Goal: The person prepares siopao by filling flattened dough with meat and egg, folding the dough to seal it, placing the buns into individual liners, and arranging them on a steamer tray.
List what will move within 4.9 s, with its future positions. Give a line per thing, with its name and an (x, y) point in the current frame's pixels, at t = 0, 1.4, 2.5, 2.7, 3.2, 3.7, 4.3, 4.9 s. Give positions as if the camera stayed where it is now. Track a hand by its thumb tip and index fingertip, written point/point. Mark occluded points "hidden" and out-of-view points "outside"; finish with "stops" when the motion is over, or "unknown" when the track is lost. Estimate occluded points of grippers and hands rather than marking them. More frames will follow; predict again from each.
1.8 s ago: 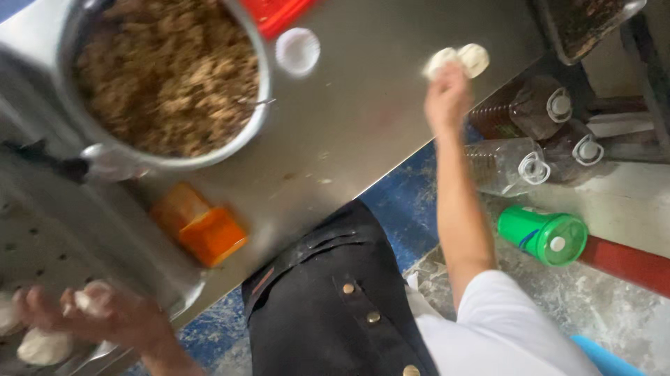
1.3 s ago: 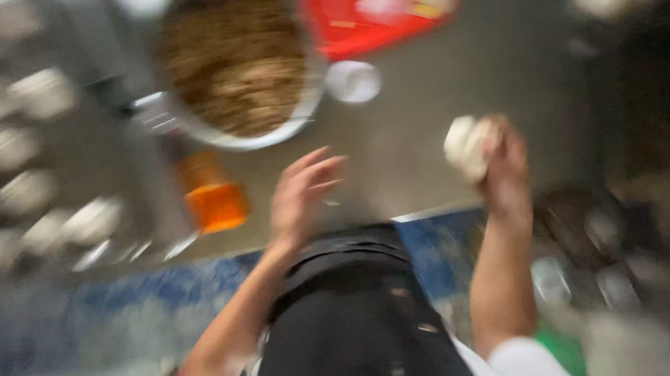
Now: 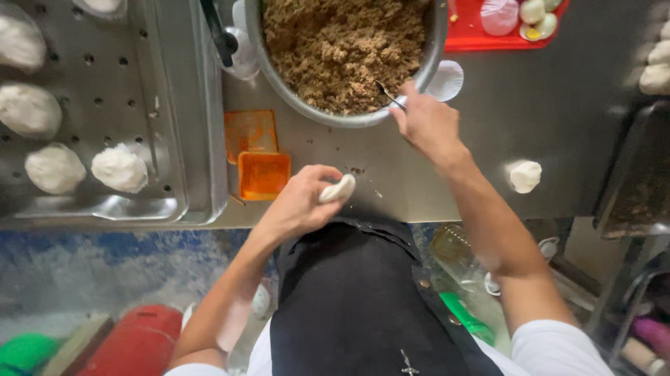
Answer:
white dough bun: (337, 189) (299, 85) (311, 98) (319, 105) (324, 121) (347, 110) (343, 183) (345, 182)
metal spoon: (392, 97) (368, 106) (349, 84) (352, 96) (366, 92) stops
left hand: (340, 201)/(338, 178) (275, 73)/(288, 63) (315, 90)/(307, 77) (318, 95)/(314, 84) (312, 109)/(317, 102) (317, 95)/(339, 89) (346, 176)/(349, 168) (347, 176)/(350, 167)
right hand: (393, 109)/(406, 96) (399, 126)/(383, 106) (382, 110)/(378, 90) (380, 101)/(376, 96) outside unknown

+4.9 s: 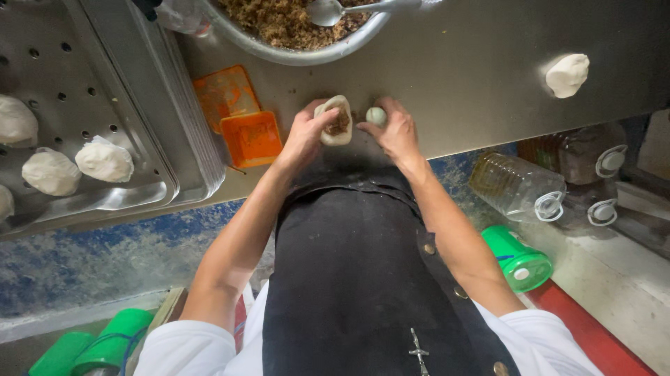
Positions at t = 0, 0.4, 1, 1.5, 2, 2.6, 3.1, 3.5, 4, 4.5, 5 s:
white dough bun: (335, 120) (344, 116) (355, 109) (357, 111) (314, 106) (275, 127) (283, 136) (286, 142) (294, 136) (277, 124) (240, 138)
boiled egg wedge: (376, 116) (384, 112) (387, 113) (357, 115) (316, 98) (284, 112) (298, 115) hidden hidden hidden hidden
left hand: (334, 112)/(339, 103) (344, 109)/(349, 99) (357, 99)/(363, 91) (372, 120)/(371, 93) (320, 103)/(324, 64) (285, 122)/(285, 70) (304, 123)/(304, 79) (313, 126)/(314, 91) (319, 138)/(294, 47) (259, 99)/(294, 71) (176, 168)/(191, 71)
right hand: (359, 124)/(377, 103) (382, 114)/(391, 97) (387, 124)/(391, 99) (378, 135)/(372, 116) (403, 89)/(407, 83) (329, 112)/(333, 79) (324, 128)/(330, 110) (318, 131)/(317, 115) (317, 136)/(313, 123) (308, 122)/(313, 104) (293, 133)/(290, 107)

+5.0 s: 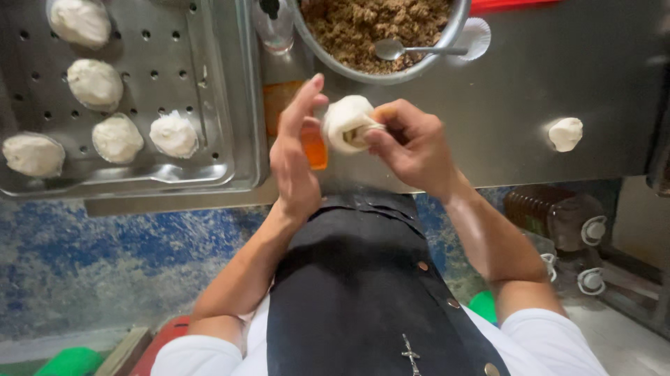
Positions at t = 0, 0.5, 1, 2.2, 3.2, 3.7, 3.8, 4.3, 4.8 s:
white dough bun: (349, 123) (352, 148) (377, 137) (471, 125) (492, 143) stops
white dough bun: (565, 134) (565, 134) (565, 134) (565, 134) (565, 134) (509, 144) (498, 129) (396, 118) (387, 84)
left hand: (299, 139)/(310, 84) (351, 163)/(363, 124) (370, 148)/(382, 113) (462, 104)/(437, 95) (414, 97)/(411, 104) (482, 80)/(503, 83) (483, 61)/(522, 57) (370, 46)/(411, 27) (320, 73)/(361, 82)
right hand: (366, 140)/(365, 122) (376, 156)/(379, 135) (398, 146)/(404, 130) (476, 129)/(490, 98) (503, 146)/(531, 122) (530, 119)/(514, 128) (510, 107)/(502, 111) (418, 65)/(438, 10) (385, 99)/(390, 88)

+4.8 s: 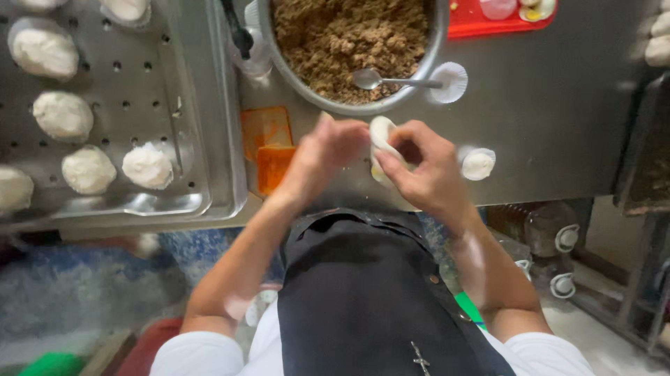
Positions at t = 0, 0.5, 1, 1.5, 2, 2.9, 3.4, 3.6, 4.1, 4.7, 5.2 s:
white dough bun: (384, 141) (355, 141) (342, 138) (327, 154) (316, 117) (308, 73) (308, 120) (321, 121) (332, 96) (341, 131) (362, 168)
metal spoon: (392, 81) (392, 81) (392, 81) (385, 76) (348, 86) (380, 87) (343, 94) (360, 95) (354, 98) (396, 96) (417, 98)
boiled egg wedge: (378, 173) (378, 173) (378, 173) (378, 173) (378, 173) (378, 173) (378, 173) (378, 173) (378, 173) (378, 173) (396, 172)
left hand: (316, 116)/(357, 120) (339, 137)/(360, 129) (328, 126)/(348, 123) (311, 142)/(326, 134) (311, 114)/(316, 107) (289, 65)/(303, 56) (298, 113)/(302, 105) (313, 110)/(320, 101) (329, 90)/(325, 75) (335, 122)/(339, 112) (363, 164)/(364, 156)
right hand: (381, 156)/(386, 145) (413, 104)/(410, 89) (368, 150)/(364, 129) (400, 84)/(404, 81) (367, 101)/(361, 97) (404, 113)/(393, 94) (367, 104)/(356, 100) (385, 100)/(371, 91) (388, 130)/(381, 108) (429, 113)/(427, 104) (396, 174)/(403, 169)

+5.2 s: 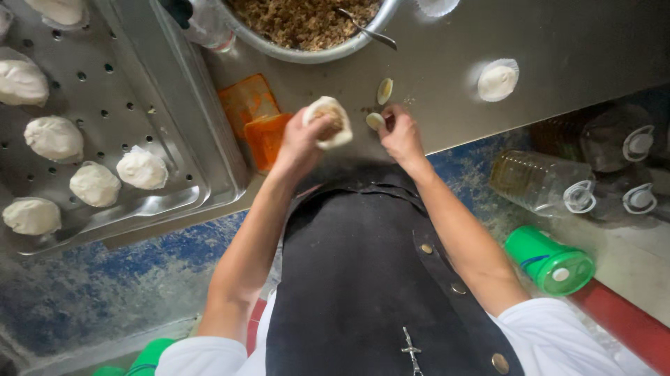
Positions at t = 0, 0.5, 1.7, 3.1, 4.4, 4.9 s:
white dough bun: (329, 122) (355, 117) (306, 117) (337, 144) (386, 123) (417, 131)
boiled egg wedge: (375, 121) (381, 118) (297, 115) hidden hidden hidden
left hand: (329, 118)/(331, 109) (355, 108)/(362, 104) (297, 116)/(310, 84) (337, 142)/(352, 120) (381, 136)/(373, 95) (406, 159)/(378, 101)
right hand: (376, 124)/(384, 116) (386, 119)/(384, 111) (350, 116)/(342, 102) (352, 149)/(347, 139) (401, 145)/(401, 126) (415, 141)/(421, 121)

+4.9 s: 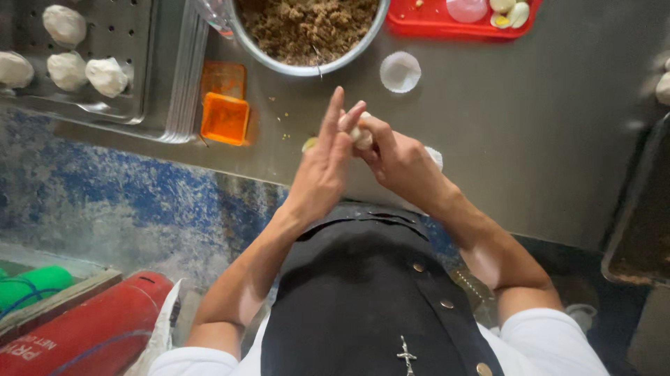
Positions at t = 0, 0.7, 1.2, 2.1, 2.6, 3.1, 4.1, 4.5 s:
white dough bun: (432, 159) (432, 159) (432, 159) (432, 159) (432, 159) (432, 159) (432, 159) (448, 173)
white dough bun: (359, 133) (346, 169) (354, 170) (347, 140) (355, 154) (395, 134) (512, 146) (464, 175)
white paper liner: (434, 159) (434, 159) (434, 159) (434, 159) (434, 159) (434, 159) (434, 159) (449, 176)
white paper liner: (400, 72) (400, 72) (400, 72) (400, 72) (400, 72) (400, 72) (518, 144) (464, 175)
left hand: (337, 138)/(335, 98) (344, 186)/(357, 143) (338, 159)/(378, 132) (337, 131)/(346, 112) (340, 118)/(372, 134) (371, 126)/(363, 117) (442, 140)/(439, 126) (449, 177)/(442, 177)
right hand: (360, 149)/(365, 128) (372, 174)/(372, 147) (370, 175)/(370, 160) (359, 152)/(361, 144) (361, 164)/(357, 131) (395, 148)/(402, 116) (498, 155)/(524, 133) (460, 182)/(465, 171)

